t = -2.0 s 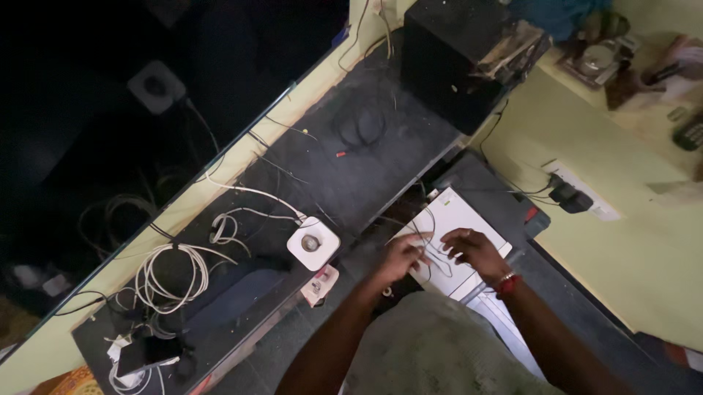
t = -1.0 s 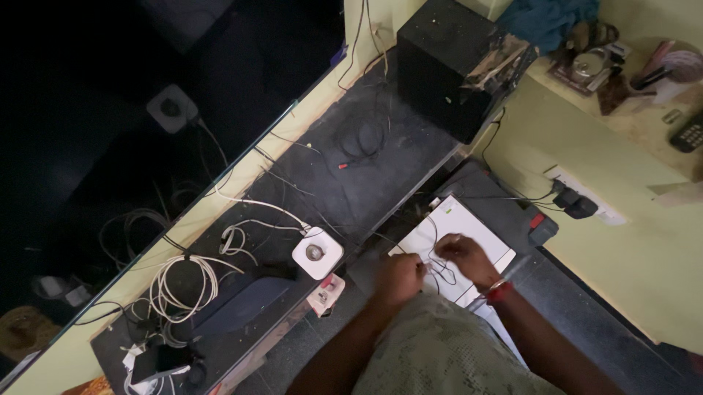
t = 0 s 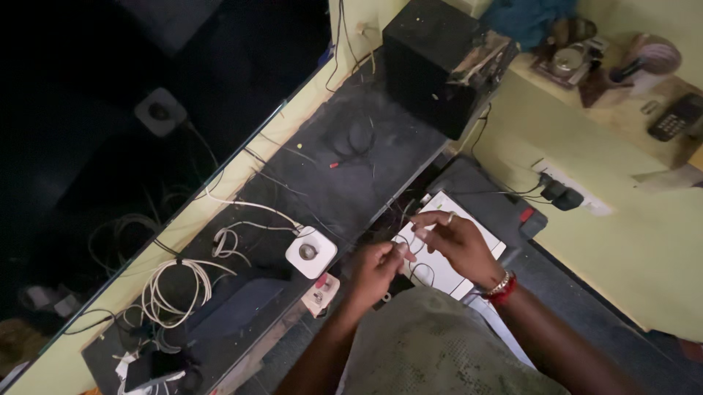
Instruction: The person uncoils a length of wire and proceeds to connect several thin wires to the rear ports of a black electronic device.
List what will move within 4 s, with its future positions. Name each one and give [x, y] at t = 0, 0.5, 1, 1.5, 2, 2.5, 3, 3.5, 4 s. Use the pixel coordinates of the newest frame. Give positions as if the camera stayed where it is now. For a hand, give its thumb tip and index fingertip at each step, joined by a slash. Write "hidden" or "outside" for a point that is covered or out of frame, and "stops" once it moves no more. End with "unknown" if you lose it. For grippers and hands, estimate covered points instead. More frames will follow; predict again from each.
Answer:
thin black wire: [415, 257] [418, 258] [418, 266] [428, 260] [438, 261] [445, 255] [444, 253] [453, 262] [458, 272]
left hand: [404, 245]/[411, 259] [414, 252]/[411, 243] [397, 243]/[405, 249] [421, 260]/[426, 266] [436, 263]/[431, 269] [446, 269]/[434, 279] [447, 274]/[439, 285] [444, 276]/[437, 289] [445, 280]/[441, 285]
right hand: [422, 234]/[416, 227] [426, 245]/[423, 249] [459, 252]/[450, 247] [441, 252]/[440, 241] [450, 260]/[452, 251] [455, 256]/[460, 249] [457, 258]/[459, 247] [473, 270]/[476, 259] [492, 281]/[493, 274]

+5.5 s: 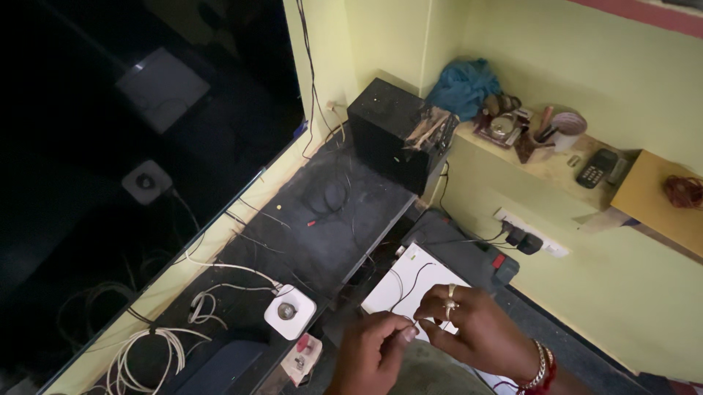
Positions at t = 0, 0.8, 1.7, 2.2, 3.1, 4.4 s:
thin black wire: [411, 307] [417, 311] [434, 314] [426, 316] [383, 319] [373, 322]
left hand: [409, 330]/[408, 331] [418, 332]/[418, 332] [455, 336]/[451, 329] [457, 343]/[451, 336] [383, 336]/[383, 341] [371, 328]/[372, 339]
right hand: [429, 333]/[421, 322] [439, 331]/[428, 321] [472, 339]/[464, 330] [470, 347]/[460, 330] [400, 331]/[394, 323] [387, 326]/[380, 322]

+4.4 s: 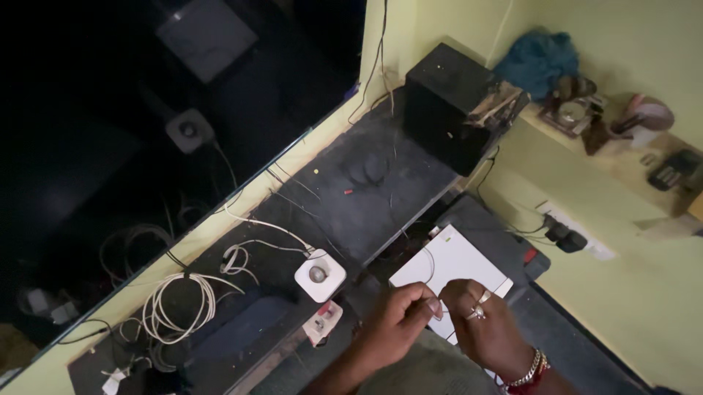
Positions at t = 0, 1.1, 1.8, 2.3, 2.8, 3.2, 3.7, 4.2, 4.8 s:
thin black wire: [437, 298] [453, 301] [453, 306] [459, 321] [467, 342] [465, 345] [472, 347] [469, 331] [468, 321]
left hand: [436, 305]/[435, 315] [453, 308]/[447, 307] [449, 307]/[445, 308] [458, 328]/[455, 328] [460, 344]/[463, 342] [466, 358]/[466, 356] [476, 361]/[472, 361] [468, 342]/[467, 340] [462, 325]/[462, 327]
right hand: [451, 305]/[447, 300] [468, 308]/[465, 306] [462, 314]/[461, 305] [468, 329]/[471, 324] [482, 351]/[481, 344] [487, 364]/[485, 357] [490, 362]/[489, 359] [483, 339]/[481, 336] [485, 337]/[488, 331]

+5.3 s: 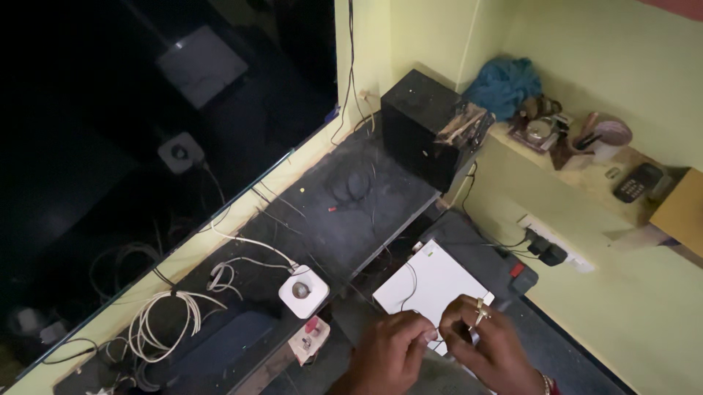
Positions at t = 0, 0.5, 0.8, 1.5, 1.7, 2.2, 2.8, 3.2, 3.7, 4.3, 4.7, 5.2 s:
thin black wire: [433, 329] [423, 325] [421, 327] [421, 320] [413, 326] [397, 319] [397, 318] [398, 318] [399, 317] [407, 314] stops
left hand: [426, 334]/[425, 335] [409, 313]/[412, 324] [403, 313]/[411, 330] [409, 320]/[415, 331] [382, 304]/[385, 309] [359, 300]/[367, 303] [340, 296]/[343, 298] [335, 300]/[336, 300] [335, 290]/[343, 290] [396, 314]/[399, 309] [405, 321]/[406, 320] [408, 325]/[405, 326]
right hand: [450, 339]/[450, 332] [456, 315]/[456, 309] [435, 330]/[433, 305] [438, 309]/[437, 306] [440, 295]/[437, 288] [409, 341]/[395, 320] [423, 333]/[414, 329] [424, 329]/[418, 326] [424, 333]/[417, 330] [426, 326]/[417, 327] [429, 316]/[424, 323] [417, 318]/[414, 323]

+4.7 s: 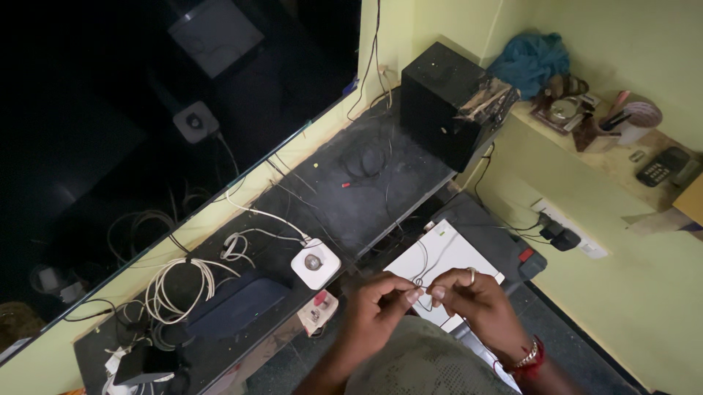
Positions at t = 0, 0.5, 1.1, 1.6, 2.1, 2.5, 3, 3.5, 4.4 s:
thin black wire: [423, 290] [421, 292] [420, 281] [420, 286] [423, 291] [426, 293] [437, 294] [423, 297] [417, 281]
left hand: [416, 294]/[417, 294] [419, 298]/[415, 299] [413, 289]/[412, 292] [417, 296]/[412, 296] [415, 298]/[413, 298] [409, 295]/[405, 296] [417, 300]/[415, 298] [400, 290]/[397, 288] [388, 274]/[389, 272]
right hand: [439, 291]/[434, 297] [428, 292]/[424, 297] [431, 286]/[437, 278] [434, 292]/[429, 282] [446, 282]/[442, 281] [473, 292]/[476, 290] [510, 286]/[506, 288] [467, 315]/[481, 318] [525, 268]/[515, 266]

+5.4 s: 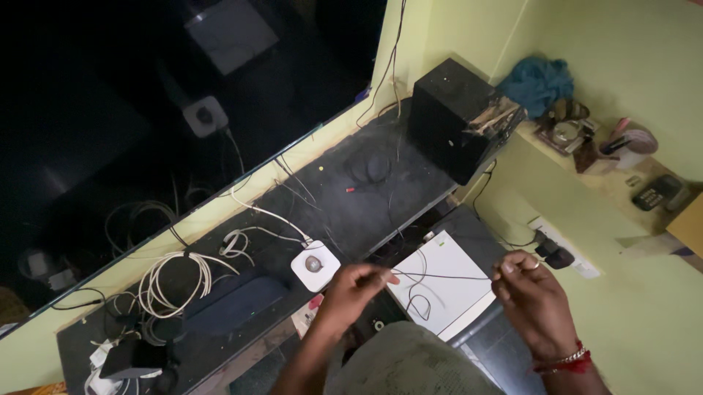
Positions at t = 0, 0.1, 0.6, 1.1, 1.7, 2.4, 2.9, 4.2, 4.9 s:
thin black wire: [421, 281] [420, 280] [412, 284] [422, 294] [426, 282] [423, 284] [429, 299] [429, 291] [432, 290]
left hand: [385, 275]/[393, 280] [380, 263]/[389, 269] [368, 254]/[375, 257] [399, 277]/[399, 280] [396, 276]/[396, 278] [396, 278]/[393, 279] [436, 310]/[433, 298] [424, 294]/[420, 295] [430, 299]/[426, 299]
right hand: [510, 265]/[505, 267] [500, 271]/[496, 274] [445, 308]/[443, 309] [461, 289]/[451, 286] [468, 290]/[461, 292] [453, 295]/[450, 301] [441, 308]/[440, 312] [436, 294]/[435, 287] [445, 296]/[440, 293]

